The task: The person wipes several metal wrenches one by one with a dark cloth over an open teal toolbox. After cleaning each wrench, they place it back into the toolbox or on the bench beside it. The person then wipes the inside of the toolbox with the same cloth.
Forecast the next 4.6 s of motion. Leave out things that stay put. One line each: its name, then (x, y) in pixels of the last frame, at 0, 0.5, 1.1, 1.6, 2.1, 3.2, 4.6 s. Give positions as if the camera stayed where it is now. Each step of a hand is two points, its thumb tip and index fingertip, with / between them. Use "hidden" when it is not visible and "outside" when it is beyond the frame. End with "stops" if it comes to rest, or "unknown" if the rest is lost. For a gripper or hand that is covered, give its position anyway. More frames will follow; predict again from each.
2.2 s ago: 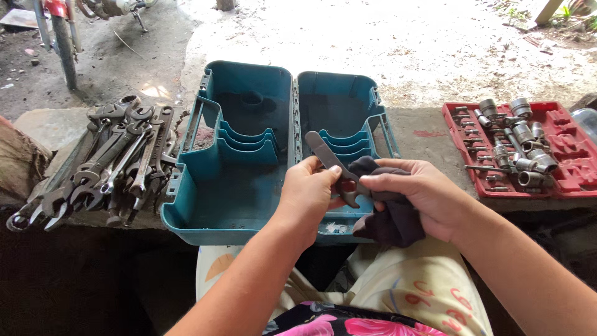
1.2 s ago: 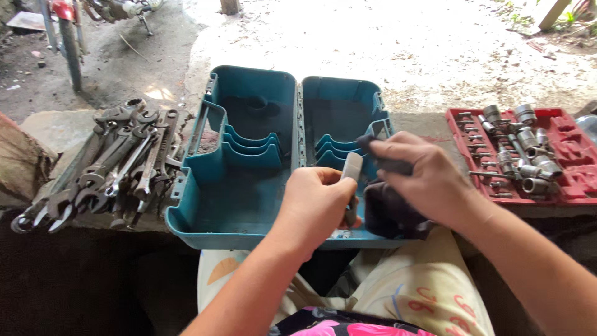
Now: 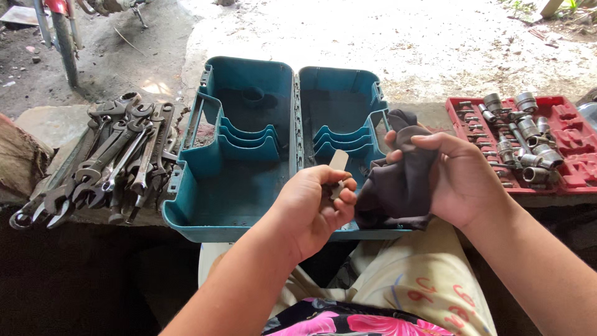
flat metal wrench: (336, 170) (337, 173) (345, 146) (333, 154) (338, 150) (340, 165) (336, 159)
dark cloth: (396, 179) (393, 180) (396, 183) (383, 186) (386, 177) (397, 185) (378, 186)
left hand: (342, 170)/(348, 179) (330, 169)/(344, 181) (333, 147)/(354, 150) (322, 155)/(341, 153) (328, 150)/(352, 147) (330, 168)/(347, 173) (333, 160)/(337, 169)
right hand: (418, 140)/(400, 131) (423, 128)/(393, 132) (399, 140)/(407, 134) (387, 155)/(381, 156) (409, 129)/(382, 127) (390, 153)/(387, 136) (373, 162)/(364, 143)

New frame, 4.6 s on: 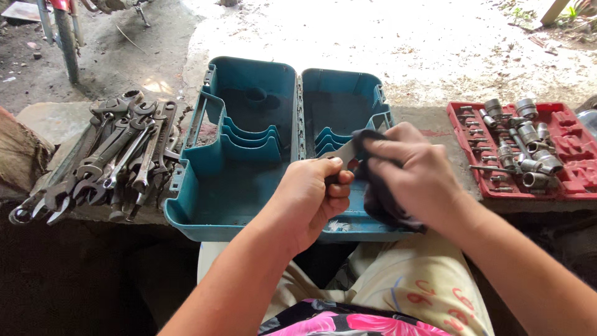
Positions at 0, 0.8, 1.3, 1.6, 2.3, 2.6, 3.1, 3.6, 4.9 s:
flat metal wrench: (340, 159) (339, 160) (340, 145) (343, 146) (334, 158) (339, 159) (346, 154) (337, 136) (347, 156)
dark cloth: (381, 187) (385, 186) (400, 176) (398, 179) (361, 163) (379, 176) (399, 193) (382, 208) (363, 162)
left hand: (337, 160)/(341, 169) (337, 164)/(344, 170) (330, 149)/(352, 153) (331, 147)/(353, 151) (335, 159)/(336, 171) (336, 165)/(340, 174) (329, 150)/(348, 160) (344, 146)/(346, 133) (340, 150)/(354, 170)
right hand: (376, 163)/(368, 144) (380, 159)/(371, 143) (428, 132)/(403, 132) (404, 143)/(399, 129) (363, 175)/(349, 153) (373, 160)/(365, 141) (397, 145)/(384, 149) (372, 161)/(366, 174) (367, 178)/(353, 160)

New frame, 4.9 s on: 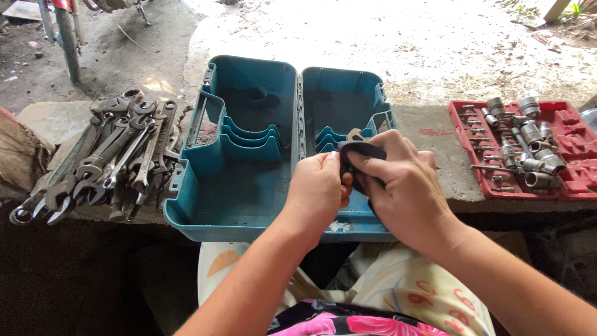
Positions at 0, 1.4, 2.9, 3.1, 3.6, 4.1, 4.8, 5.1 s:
flat metal wrench: (345, 155) (353, 153) (354, 167) (351, 168) (356, 170) (353, 171) (358, 169) (356, 167)
dark cloth: (362, 161) (383, 171) (399, 188) (405, 185) (395, 188) (382, 177) (393, 186) (399, 187)
left hand: (338, 150)/(353, 169) (345, 151)/(360, 169) (342, 164)/(358, 181) (339, 164)/(352, 182) (345, 165)/(359, 184) (345, 164)/(353, 192) (349, 163)/(360, 190) (345, 160)/(358, 178)
right hand: (366, 177)/(351, 159) (378, 166)/(374, 145) (401, 155)/(397, 141) (406, 149)/(401, 134) (392, 158)/(377, 148) (385, 166)/(368, 157) (398, 156)/(381, 149) (404, 158)/(392, 142)

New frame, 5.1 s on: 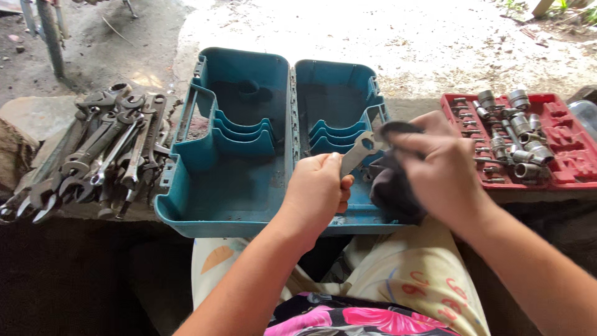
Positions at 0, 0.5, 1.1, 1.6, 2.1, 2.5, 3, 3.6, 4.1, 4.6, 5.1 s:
dark cloth: (394, 181) (372, 172) (375, 177) (374, 174) (375, 175) (378, 177) (394, 177) (392, 180) (405, 179) (387, 182) (387, 179)
left hand: (340, 154)/(353, 172) (342, 161)/(351, 184) (345, 158)/(354, 184) (341, 160)/(350, 185) (334, 160)/(345, 184) (333, 160)/(342, 186) (332, 150)/(341, 174) (336, 157)/(350, 175) (346, 154)/(354, 177) (341, 157)/(356, 172) (338, 151)/(351, 170)
right hand: (399, 151)/(387, 135) (373, 172)/(359, 156) (379, 168)/(363, 163) (379, 163)/(361, 158) (379, 159)/(360, 153) (377, 155)/(361, 148) (394, 141)/(383, 123) (399, 160)/(387, 152) (423, 147)/(408, 139) (394, 161)/(381, 148) (395, 155)/(384, 138)

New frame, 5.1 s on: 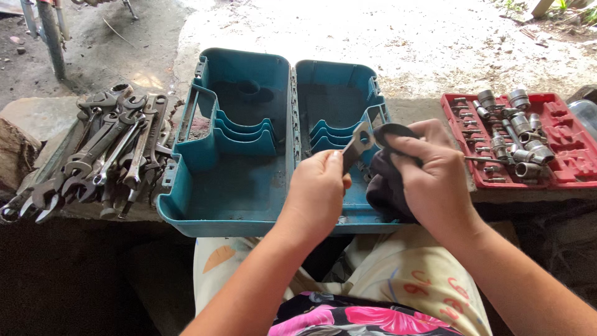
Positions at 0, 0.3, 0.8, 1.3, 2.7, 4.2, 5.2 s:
flat metal wrench: (351, 155) (354, 156) (348, 162) (350, 156) (341, 159) (345, 145) (348, 142)
dark cloth: (388, 179) (384, 185) (385, 182) (378, 191) (387, 185) (356, 181) (384, 187)
left hand: (340, 151)/(352, 170) (346, 164)/(353, 162) (341, 162)/(344, 178) (345, 173)/(345, 184) (328, 159)/(349, 169) (336, 163)/(336, 148) (323, 145)/(327, 147)
right hand: (396, 156)/(385, 138) (381, 158)/(370, 146) (390, 161)/(368, 158) (379, 164)/(362, 151) (399, 152)/(380, 154) (357, 192)/(336, 160) (387, 174)/(380, 141)

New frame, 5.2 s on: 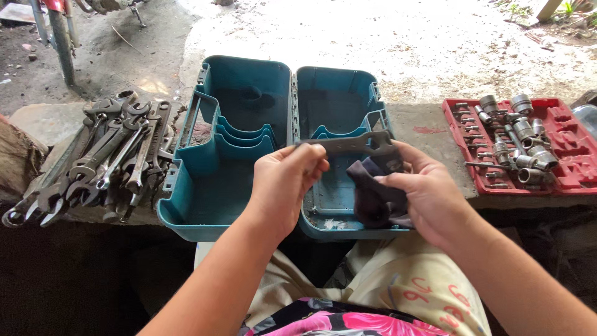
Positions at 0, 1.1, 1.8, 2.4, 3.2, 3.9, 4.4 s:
flat metal wrench: (343, 146) (329, 172) (344, 175) (357, 178) (159, 127) (104, 131) hidden
dark cloth: (380, 190) (367, 191) (385, 183) (389, 181) (376, 185) (361, 186) (388, 184)
left hand: (319, 149)/(323, 151) (341, 175)/(345, 176) (353, 187)/(360, 181) (364, 195)/(372, 183) (163, 122)/(169, 124) (89, 141)/(82, 142) (112, 128)/(115, 130)
right hand: (383, 177)/(376, 145) (362, 192)/(337, 170) (389, 164)/(370, 139) (390, 164)/(376, 138) (367, 166)/(355, 138) (353, 168)/(342, 140) (391, 152)/(394, 127)

